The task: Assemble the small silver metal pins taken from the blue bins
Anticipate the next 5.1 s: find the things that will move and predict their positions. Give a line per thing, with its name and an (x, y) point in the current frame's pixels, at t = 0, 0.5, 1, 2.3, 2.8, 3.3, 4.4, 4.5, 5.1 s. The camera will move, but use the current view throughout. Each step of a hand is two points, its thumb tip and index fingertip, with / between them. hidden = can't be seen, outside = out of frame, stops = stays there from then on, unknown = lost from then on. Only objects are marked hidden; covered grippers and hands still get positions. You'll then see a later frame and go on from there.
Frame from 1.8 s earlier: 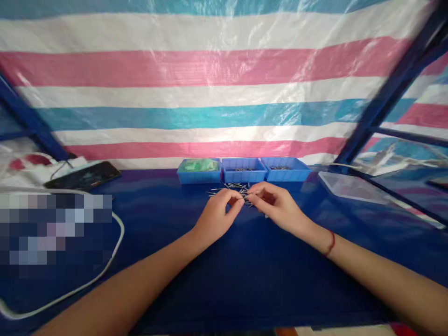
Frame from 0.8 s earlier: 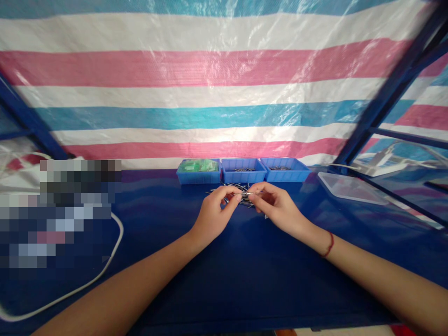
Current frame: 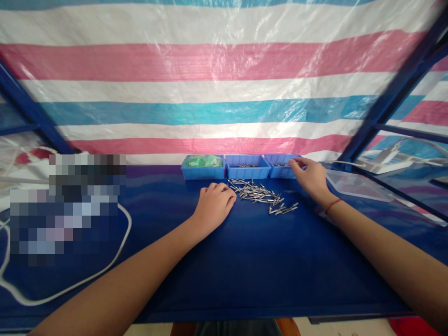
small silver metal pin: hidden (247, 192) (252, 193) (289, 158) hidden hidden hidden hidden hidden
small silver metal pin: hidden hidden hidden hidden (225, 191) (247, 189) (246, 187) (255, 173) hidden
left hand: (235, 199)/(236, 200) (245, 192)/(247, 192) (250, 199)/(252, 197) (219, 184)/(227, 181) (223, 191)/(223, 194) (247, 189)/(246, 189) (250, 194)/(247, 184) (244, 189)/(240, 176) (226, 191)/(226, 187)
right hand: (291, 162)/(290, 162) (252, 198)/(247, 192) (254, 191)/(254, 192) (290, 158)/(287, 166) (272, 174)/(269, 177) (252, 194)/(249, 196) (254, 192)/(252, 199) (262, 177)/(260, 187) (287, 161)/(283, 167)

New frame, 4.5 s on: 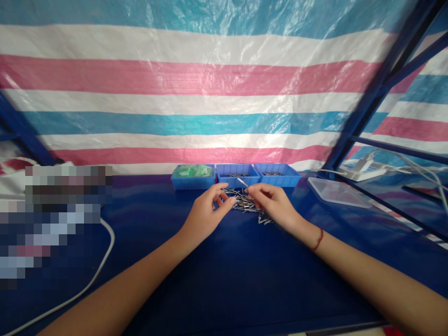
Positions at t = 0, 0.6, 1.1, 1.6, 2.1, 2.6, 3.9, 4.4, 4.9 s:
small silver metal pin: hidden hidden (234, 197) (239, 202) (237, 202) (277, 168) hidden hidden hidden
small silver metal pin: hidden hidden hidden hidden hidden hidden (236, 200) (236, 202) (256, 174)
left hand: (232, 199)/(229, 186) (215, 201)/(216, 197) (229, 199)/(232, 203) (239, 207)/(239, 208) (237, 205)/(237, 205) (214, 202)/(216, 200) (234, 202)/(235, 206) (238, 205)/(238, 205) (232, 202)/(232, 197)
right hand: (249, 188)/(248, 197) (274, 171)/(271, 177) (239, 203)/(237, 199) (242, 203)/(239, 203) (240, 208)/(235, 211) (278, 168)/(276, 175) (245, 201)/(245, 203) (246, 206)/(241, 207) (260, 182)/(255, 187)

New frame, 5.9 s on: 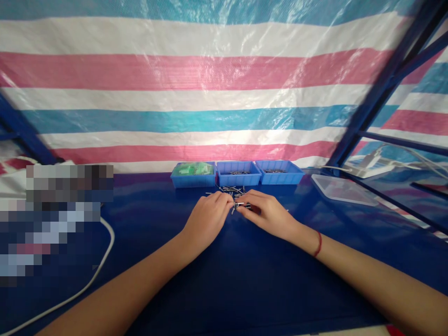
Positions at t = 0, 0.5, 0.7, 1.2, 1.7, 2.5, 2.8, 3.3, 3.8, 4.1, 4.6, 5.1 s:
small silver metal pin: hidden hidden hidden hidden hidden (240, 199) (241, 201) (238, 200) (279, 171) hidden hidden hidden
small silver metal pin: hidden hidden hidden hidden hidden hidden hidden hidden hidden (223, 201) (240, 200) (239, 198)
left hand: (231, 204)/(232, 207) (237, 202)/(237, 201) (236, 201)/(237, 201) (236, 202)/(237, 202) (239, 213)/(232, 211) (236, 203)/(240, 206) (241, 207)/(243, 204) (237, 203)/(236, 196) (216, 201)/(217, 200) (221, 200)/(221, 204) (237, 203)/(236, 199) (234, 199)/(234, 197)
right hand: (240, 209)/(236, 206) (240, 206)/(235, 208) (240, 205)/(235, 208) (249, 207)/(246, 206) (278, 166)/(283, 160) (245, 199)/(244, 200) (246, 203)/(244, 204) (243, 201)/(240, 206) (285, 163)/(275, 173) (254, 187)/(252, 192) (241, 202)/(242, 211) (240, 203)/(240, 209)

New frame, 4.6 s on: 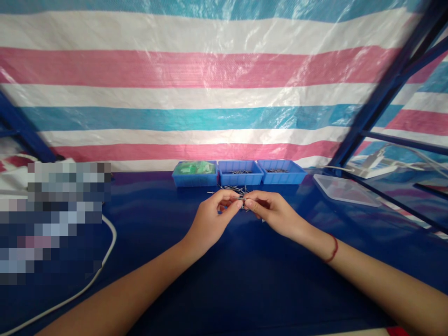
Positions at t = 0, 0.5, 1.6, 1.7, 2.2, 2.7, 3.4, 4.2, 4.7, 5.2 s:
small silver metal pin: hidden hidden hidden hidden (232, 199) (235, 195) (230, 195) (281, 164) hidden hidden
left hand: (240, 203)/(239, 198) (237, 199)/(237, 197) (243, 212)/(248, 206) (243, 212)/(247, 208) (227, 201)/(234, 196) (232, 198)/(236, 195) (233, 197)/(233, 195) (228, 204)/(228, 207) (234, 200)/(234, 194) (232, 196)/(234, 195)
right hand: (244, 202)/(245, 210) (243, 202)/(243, 208) (277, 167)/(276, 166) (274, 172)/(272, 168) (245, 191)/(240, 191) (239, 195)/(238, 195) (241, 196)/(233, 197) (280, 164)/(276, 169) (237, 201)/(234, 206) (236, 200)/(234, 205)

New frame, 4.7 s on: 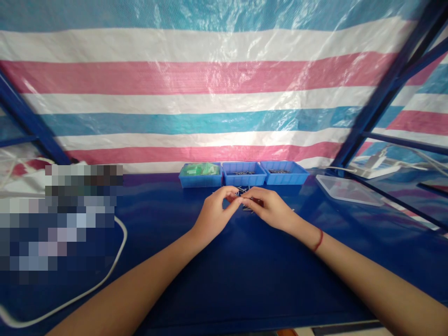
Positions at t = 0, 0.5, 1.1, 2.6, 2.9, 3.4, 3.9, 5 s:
left hand: (239, 199)/(239, 194) (238, 195)/(239, 195) (238, 196)/(240, 196) (238, 198)/(240, 198) (241, 197)/(241, 193) (242, 198)/(242, 197) (238, 195)/(238, 194) (240, 208)/(240, 207)
right hand: (243, 201)/(239, 205) (241, 199)/(239, 204) (248, 194)/(247, 194) (245, 198)/(243, 202) (246, 201)/(242, 204) (243, 204)/(240, 207) (245, 197)/(243, 199) (271, 174)/(268, 171)

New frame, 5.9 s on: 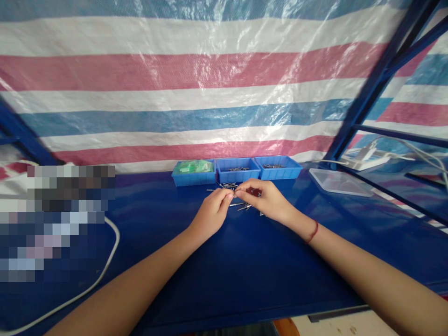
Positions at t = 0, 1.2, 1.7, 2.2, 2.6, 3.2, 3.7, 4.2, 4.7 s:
small silver metal pin: hidden (237, 203) (233, 194) (235, 191) (232, 191) (271, 163) hidden hidden hidden
small silver metal pin: hidden hidden hidden hidden hidden hidden (240, 207) (234, 195) (234, 196)
left hand: (231, 195)/(235, 200) (233, 205)/(234, 204) (228, 195)/(231, 198) (234, 197)/(236, 195) (232, 196)/(232, 194) (242, 208)/(247, 203) (236, 206)/(243, 207) (230, 196)/(233, 190) (232, 196)/(233, 194)

